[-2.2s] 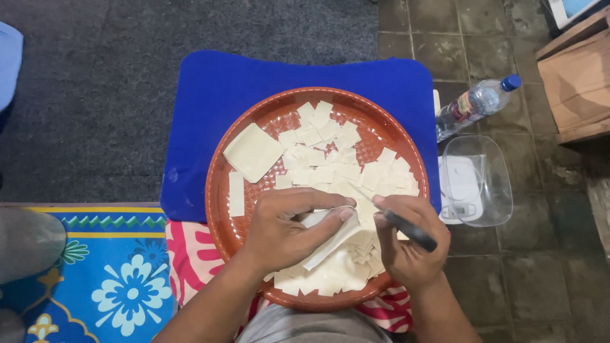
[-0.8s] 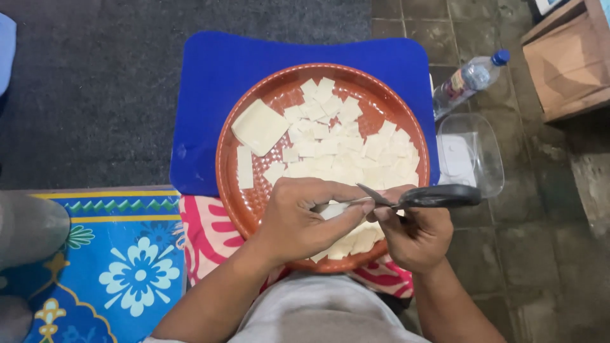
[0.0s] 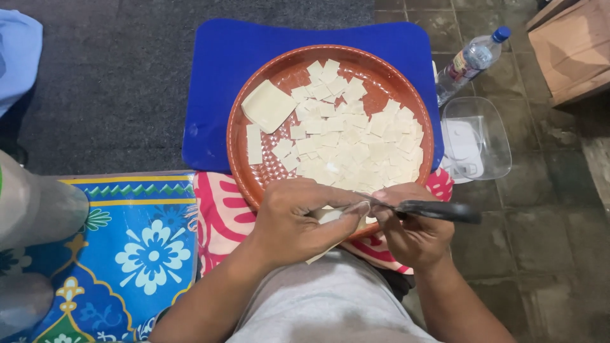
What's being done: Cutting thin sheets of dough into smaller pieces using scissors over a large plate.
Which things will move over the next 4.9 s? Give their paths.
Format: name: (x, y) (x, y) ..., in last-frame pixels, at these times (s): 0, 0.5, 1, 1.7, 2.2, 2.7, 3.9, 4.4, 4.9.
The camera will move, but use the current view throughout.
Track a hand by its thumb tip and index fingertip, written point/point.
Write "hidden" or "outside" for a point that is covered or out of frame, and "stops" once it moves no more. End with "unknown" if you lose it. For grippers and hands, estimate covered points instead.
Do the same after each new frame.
square dough sheet: (334, 219) (337, 224) (338, 223) (338, 221) (335, 221) (333, 221) (335, 221) (335, 221) (344, 229)
right hand: (380, 203)/(383, 201) (376, 208)/(375, 201) (377, 207)/(378, 198) (378, 208)/(379, 198) (384, 211)/(382, 202) (384, 213)/(378, 208) (385, 212)/(381, 208) (379, 214)/(382, 218) (369, 221)/(376, 217)

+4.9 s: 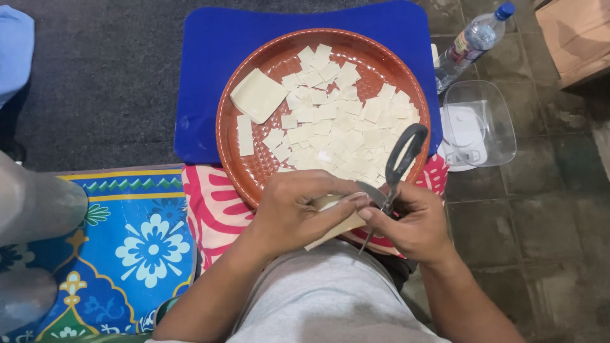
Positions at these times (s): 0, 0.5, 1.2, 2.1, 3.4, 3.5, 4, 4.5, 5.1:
black-handled scissors: (386, 205) (388, 194) (385, 203) (396, 191) (386, 219) (387, 218) (387, 219) (395, 216) (430, 204)
square dough sheet: (337, 221) (343, 179) (342, 226) (310, 195) (323, 231) (323, 232) (325, 232) (328, 226) (359, 197)
left hand: (355, 201)/(360, 193) (323, 169)/(318, 157) (353, 210)/(354, 193) (337, 188)/(336, 180) (344, 207)/(344, 204) (346, 206)/(343, 205) (345, 205)/(342, 207) (348, 209)/(347, 202) (335, 202)/(336, 187)
right hand: (364, 212)/(371, 208) (370, 204)/(377, 202) (361, 215)/(368, 209) (379, 188)/(380, 176) (372, 213)/(365, 203) (375, 213)/(366, 201) (374, 212)/(364, 204) (371, 208)/(366, 203) (394, 198)/(395, 196)

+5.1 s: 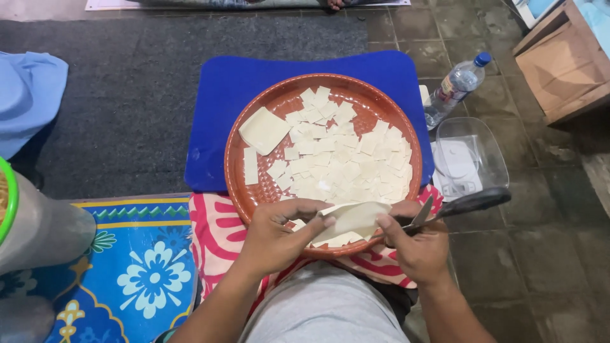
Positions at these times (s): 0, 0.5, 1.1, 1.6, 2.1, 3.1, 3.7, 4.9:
black-handled scissors: (416, 226) (396, 225) (410, 217) (407, 217) (409, 215) (392, 219) (398, 226) (345, 255)
square dough sheet: (350, 220) (344, 223) (364, 204) (359, 205) (358, 204) (345, 221) (347, 230) (286, 198)
left hand: (328, 224)/(329, 210) (322, 206)/(324, 198) (320, 230)/(323, 217) (317, 227)/(317, 210) (311, 217)/(313, 204) (330, 216)/(329, 205) (324, 224)/(328, 217) (272, 197)/(275, 177)
right hand: (382, 221)/(384, 219) (361, 230)/(363, 232) (382, 211)/(383, 209) (378, 214)/(381, 213) (379, 214)/(380, 211) (361, 223)/(366, 225) (364, 223)/(369, 219) (341, 275)/(329, 257)

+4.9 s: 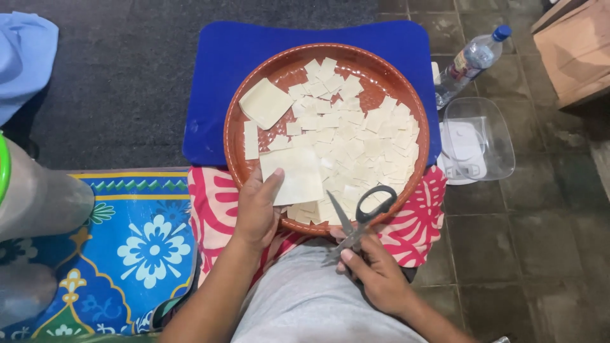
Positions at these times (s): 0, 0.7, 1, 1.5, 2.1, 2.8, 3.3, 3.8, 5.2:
black-handled scissors: (351, 236) (409, 196) (378, 187) (355, 174) (356, 166) (348, 165) (353, 178) (353, 199) (337, 218)
square dough sheet: (292, 176) (317, 186) (332, 197) (336, 217) (337, 206) (329, 204) (318, 178) (308, 151) (321, 135)
left hand: (278, 175)/(281, 155) (303, 180)/(301, 167) (325, 191)/(310, 151) (296, 181)/(328, 184) (319, 186)/(336, 180) (317, 171)/(337, 162) (324, 180)/(347, 177) (292, 152)/(271, 123) (287, 133)/(311, 119)
right hand: (346, 256)/(334, 238) (378, 191)/(423, 156) (364, 183)/(413, 150) (360, 192)/(413, 137) (372, 194)/(409, 139) (356, 183)/(335, 163) (336, 223)/(333, 175) (343, 239)/(338, 197) (331, 249)/(327, 230)

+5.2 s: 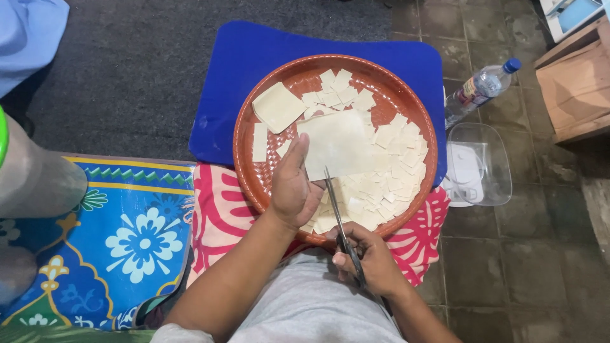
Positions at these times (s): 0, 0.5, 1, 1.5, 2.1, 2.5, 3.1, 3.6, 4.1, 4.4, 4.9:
black-handled scissors: (340, 229) (344, 223) (341, 225) (340, 224) (342, 224) (342, 223) (345, 220) (345, 220) (346, 221) (350, 218) (350, 217)
square dough sheet: (336, 145) (341, 152) (341, 156) (336, 156) (340, 156) (340, 155) (348, 165) (349, 167) (349, 170) (359, 178) (358, 178)
left hand: (302, 139)/(328, 127) (307, 143)/(333, 122) (304, 144)/(333, 125) (300, 149)/(328, 127) (304, 149)/(332, 128) (303, 149)/(332, 131) (311, 157)/(333, 137) (313, 161)/(337, 147) (311, 160)/(338, 147) (323, 166)/(351, 161) (320, 167)/(345, 159)
right hand: (332, 259)/(328, 239) (335, 260)/(330, 235) (331, 255)/(327, 235) (329, 255)/(325, 232) (329, 256)/(327, 232) (329, 251)/(329, 234) (332, 253)/(332, 236) (329, 255)/(334, 234) stops

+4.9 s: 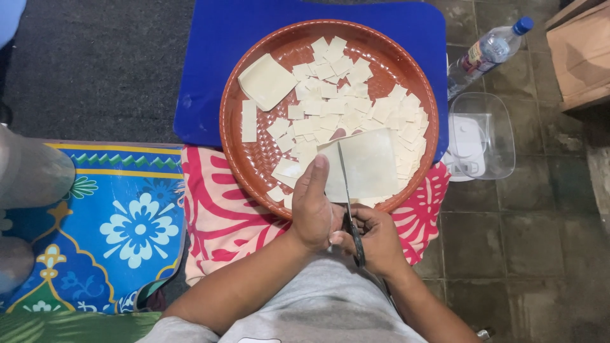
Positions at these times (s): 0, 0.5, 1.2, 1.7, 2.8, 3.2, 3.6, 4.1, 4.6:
black-handled scissors: (349, 204) (345, 202) (347, 203) (346, 203) (361, 203) (362, 202) (348, 220) (353, 219) (356, 212)
square dough sheet: (357, 166) (355, 162) (359, 169) (358, 171) (349, 167) (348, 164) (325, 122) (334, 128) (343, 136)
left hand: (316, 154)/(344, 144) (321, 146)/(336, 124) (321, 150)/(337, 128) (321, 147)/(336, 127) (331, 153)/(345, 149) (337, 151)/(350, 151) (308, 119)/(330, 115) (320, 126)/(335, 124) (328, 133)/(343, 130)
right hand: (328, 239)/(337, 222) (327, 239)/(334, 215) (328, 235)/(336, 222) (328, 232)/(336, 222) (345, 226)/(347, 214) (343, 217)/(348, 209) (333, 248)/(333, 229) (339, 249)/(339, 228) (339, 241)/(338, 223)

